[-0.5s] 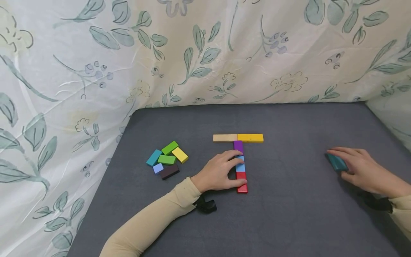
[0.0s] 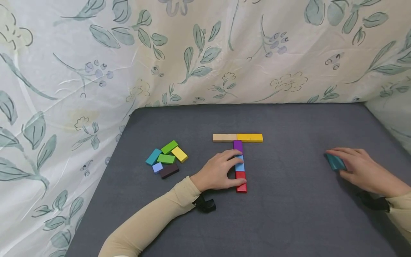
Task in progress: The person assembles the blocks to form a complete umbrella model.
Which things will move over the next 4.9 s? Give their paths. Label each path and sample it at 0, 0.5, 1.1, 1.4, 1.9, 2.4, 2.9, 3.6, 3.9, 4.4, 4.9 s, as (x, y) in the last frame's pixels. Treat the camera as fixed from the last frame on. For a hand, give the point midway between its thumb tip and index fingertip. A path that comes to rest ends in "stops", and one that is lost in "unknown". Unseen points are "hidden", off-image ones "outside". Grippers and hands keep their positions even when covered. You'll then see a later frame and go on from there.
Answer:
teal block: (335, 162) (323, 155) (300, 144) (288, 140) (276, 134) (268, 134) (267, 135) (266, 134) stops
right hand: (336, 161) (326, 157) (302, 147) (290, 142) (278, 137) (270, 136) (268, 138) (267, 135) stops

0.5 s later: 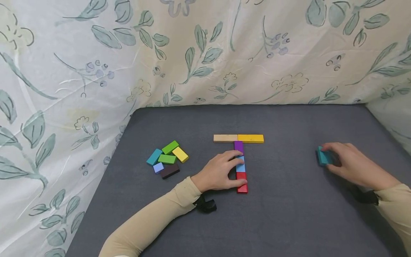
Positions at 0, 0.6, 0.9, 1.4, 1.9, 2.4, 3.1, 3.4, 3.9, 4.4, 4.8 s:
teal block: (324, 156) (301, 145) (289, 141) (277, 135) (269, 134) stops
right hand: (326, 158) (303, 148) (291, 143) (279, 138) (271, 137) (269, 139) (268, 136) (268, 134) (268, 133) (268, 133) (274, 132)

